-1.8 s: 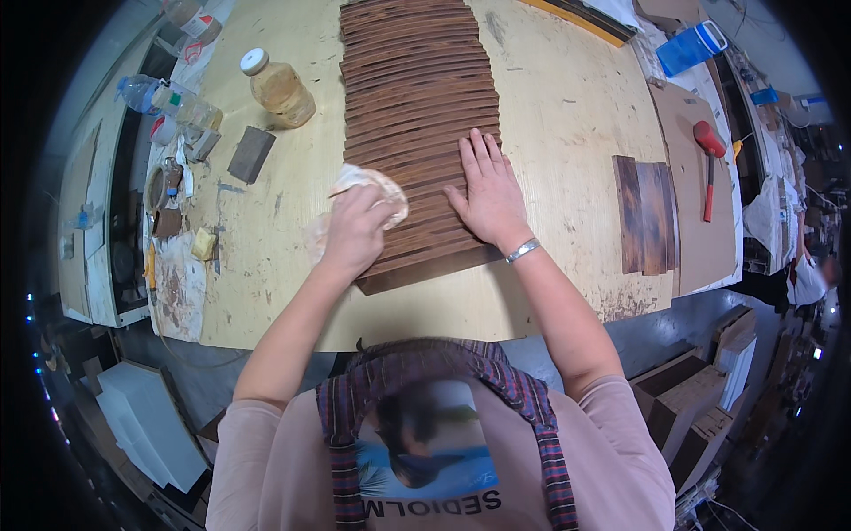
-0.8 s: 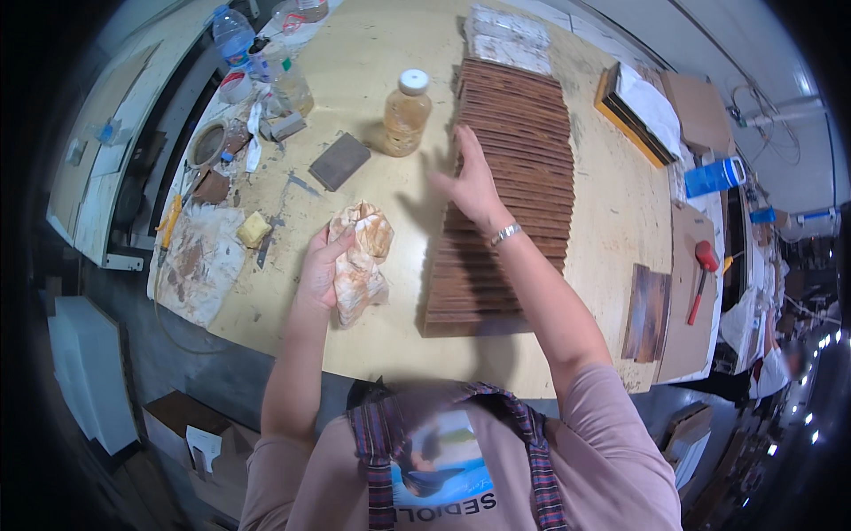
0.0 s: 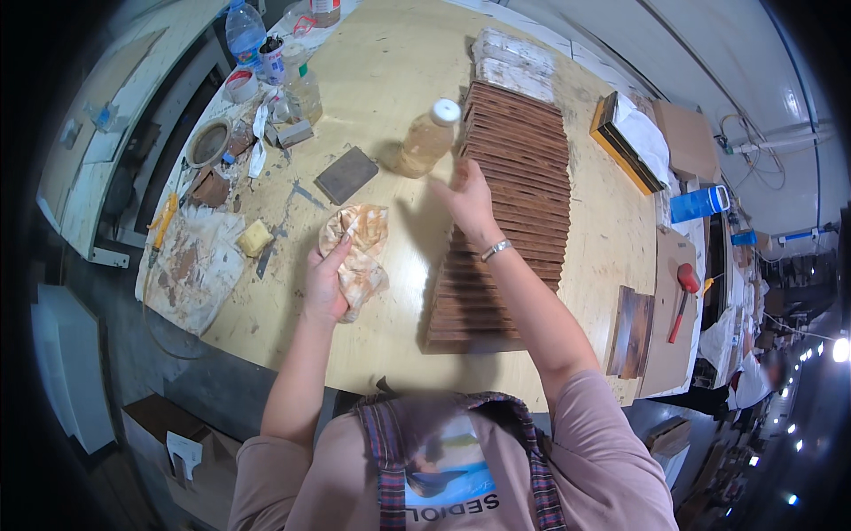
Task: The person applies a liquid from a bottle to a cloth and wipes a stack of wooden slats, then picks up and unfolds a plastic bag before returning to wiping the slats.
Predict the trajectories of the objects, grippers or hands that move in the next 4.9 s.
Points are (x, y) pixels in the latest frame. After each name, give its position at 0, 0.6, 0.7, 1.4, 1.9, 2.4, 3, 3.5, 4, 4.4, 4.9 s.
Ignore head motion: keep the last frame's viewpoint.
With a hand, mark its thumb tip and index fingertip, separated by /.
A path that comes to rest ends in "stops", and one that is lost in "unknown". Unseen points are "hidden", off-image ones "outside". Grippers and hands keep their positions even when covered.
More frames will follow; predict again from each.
brown-stained rag: (358, 252) (393, 255) (387, 258) (422, 219) (388, 63) (348, 101) (348, 101) hidden hidden hidden hidden
large white cloth: hidden hidden hidden hidden hidden hidden (419, 356) (452, 321) (455, 319) (460, 309) (466, 302)
left hand: (347, 238)/(350, 221) (373, 276)/(378, 264) (360, 261)/(369, 254) (397, 275)/(394, 254) (390, 325)/(392, 315) (339, 321)/(339, 318) (394, 381)/(395, 376) (454, 346)/(454, 341) (455, 350)/(454, 344) (462, 307)/(461, 299) (464, 291)/(462, 287)
right hand: (432, 184)/(456, 166) (428, 230)/(416, 220) (431, 236)/(419, 226) (414, 199)/(400, 194) (384, 64)/(396, 52) (393, 305)/(379, 282) (417, 385)/(393, 371) (415, 396)/(405, 365) (404, 391)/(395, 356) (411, 403)/(382, 382) (417, 401)/(396, 375)

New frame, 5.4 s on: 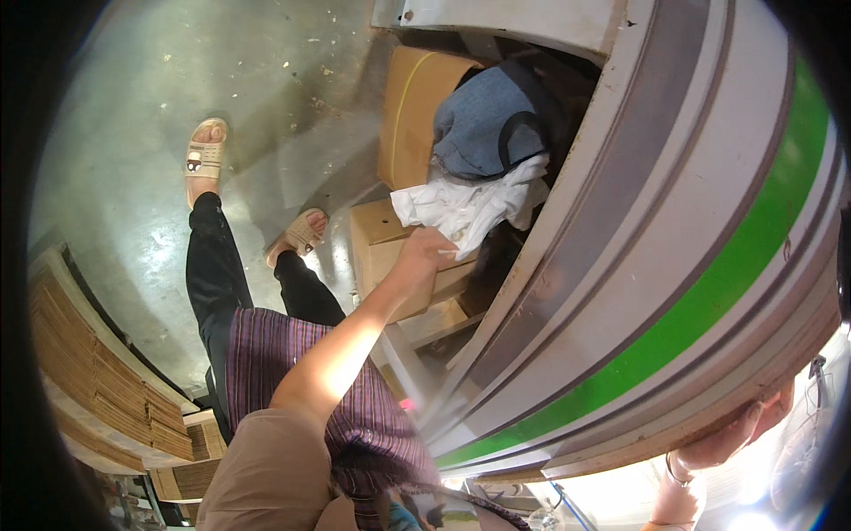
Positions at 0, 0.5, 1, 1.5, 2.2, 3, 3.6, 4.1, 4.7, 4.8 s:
large white cloth: (468, 207) (448, 223) (404, 235) (271, 294) (321, 456) hidden outside hidden hidden hidden
left hand: (449, 255)/(452, 248) (427, 263)/(432, 265) (378, 300)/(379, 301) (146, 325)/(158, 300) outside/(244, 516) unknown
right hand: (755, 421)/(783, 372) (725, 407)/(764, 366) (421, 260)/(424, 233) (392, 299)/(388, 291) (402, 442)/(408, 418) outside unknown

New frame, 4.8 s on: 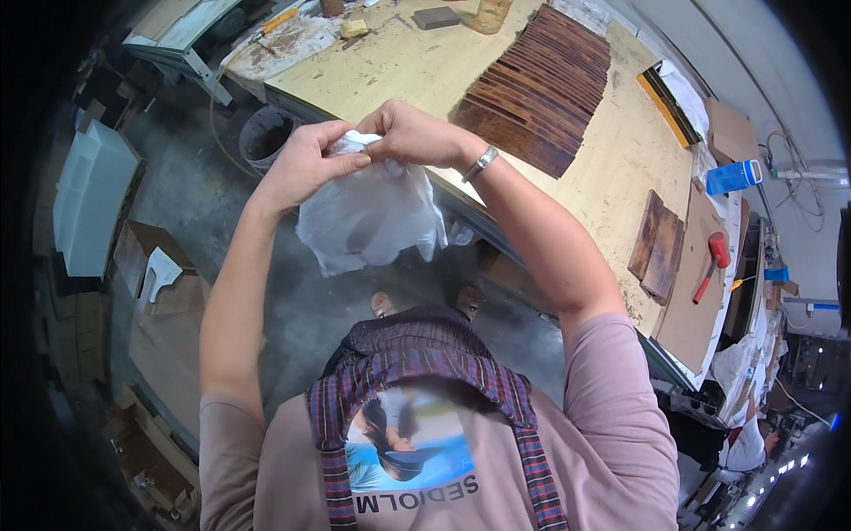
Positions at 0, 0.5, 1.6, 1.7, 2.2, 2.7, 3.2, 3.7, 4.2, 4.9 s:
large white cloth: (370, 210) (382, 210) (387, 228) (383, 228) (349, 235) (355, 226) (393, 212) (375, 260) (403, 259) (442, 230)
left hand: (359, 159)/(361, 132) (354, 180)/(358, 178) (347, 181)/(357, 187) (349, 179)/(359, 190) (340, 176)/(341, 196) (307, 227)/(305, 228) (184, 268)/(183, 272) (138, 277)/(146, 274) (218, 277)/(216, 253) (184, 233)/(188, 230)
right hand: (363, 156)/(359, 158) (385, 150)/(375, 154) (358, 171)/(363, 185) (358, 174)/(363, 187) (341, 203)/(343, 196) (399, 137)/(398, 150) (661, 120)/(659, 125) (776, 134)/(765, 130) (698, 212)/(702, 209) (718, 188)/(725, 197)

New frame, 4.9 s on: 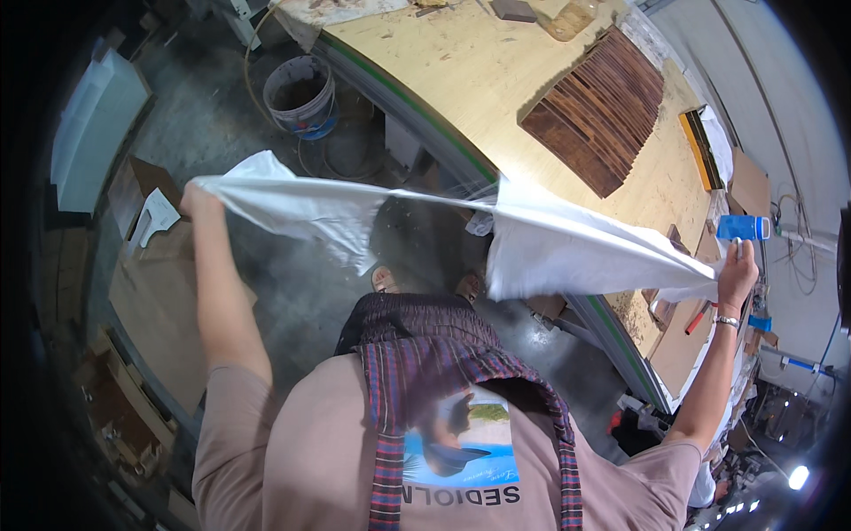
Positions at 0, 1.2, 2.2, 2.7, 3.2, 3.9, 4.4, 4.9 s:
large white cloth: (519, 232) (263, 156) (490, 246) (541, 253) (550, 257) (391, 234) (406, 252) (431, 231)
left hand: (194, 179)/(198, 175) (140, 73)/(156, 61) (361, 226)/(381, 184) (419, 225)/(412, 224) (378, 197)/(372, 216) (351, 159)/(350, 188) (383, 189)/(360, 204) (427, 203)/(422, 214)
right hand: (737, 243)/(740, 251) (395, 285)/(402, 288) (572, 231)/(585, 236) (678, 223)/(687, 236) (655, 222)/(665, 241) (403, 210)/(414, 234) (429, 239)/(445, 251) (445, 197)/(447, 193)

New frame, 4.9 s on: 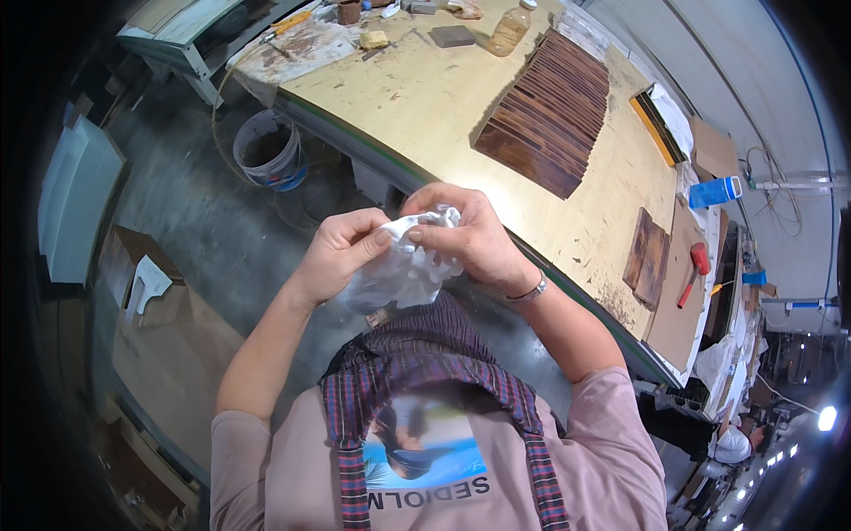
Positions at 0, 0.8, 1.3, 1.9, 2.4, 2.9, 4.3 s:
large white cloth: (403, 263) (453, 142) (512, 111) (445, 89) (455, 112) (450, 111) (428, 97)
left hand: (396, 239)/(393, 249) (443, 191)/(422, 193) (335, 114)/(339, 130) (505, 12)/(499, 20) (421, 8)/(429, 17) (417, 92)/(424, 82) (377, 86)/(371, 91)
right hand: (409, 232)/(411, 227) (492, 146)/(521, 161) (580, 83)/(594, 102) (528, 49)/(516, 42) (546, 88)/(532, 90) (553, 76)/(532, 85) (491, 132)/(505, 134)

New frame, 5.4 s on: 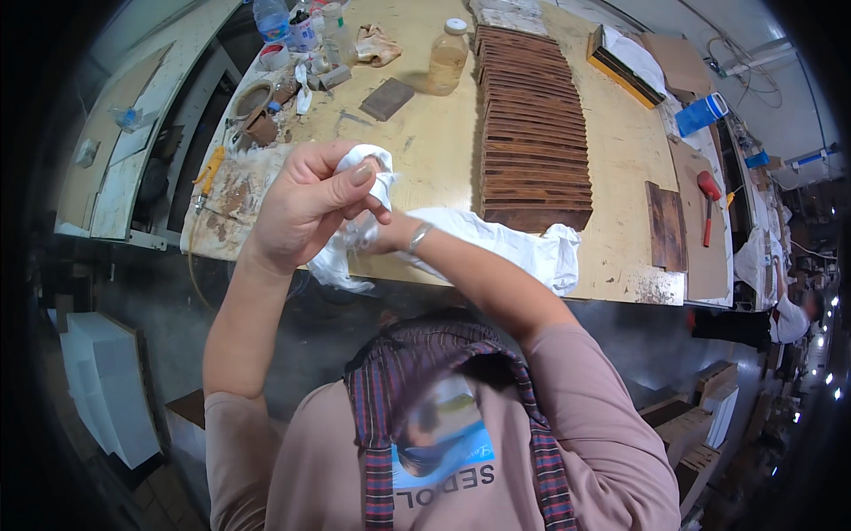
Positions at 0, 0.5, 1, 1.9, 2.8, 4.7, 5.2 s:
large white cloth: (452, 242) (465, 255) (551, 285) (543, 268) (517, 262) (547, 416) (546, 364)
narrow white cloth strip: (367, 179) (183, 75) hidden outside hidden hidden hidden
right hand: (358, 245)/(336, 227) (414, 269)/(410, 263) (535, 307)/(538, 298) (520, 288)/(526, 280) (508, 270)/(504, 260) (648, 381)/(623, 373) (653, 348)/(620, 357)

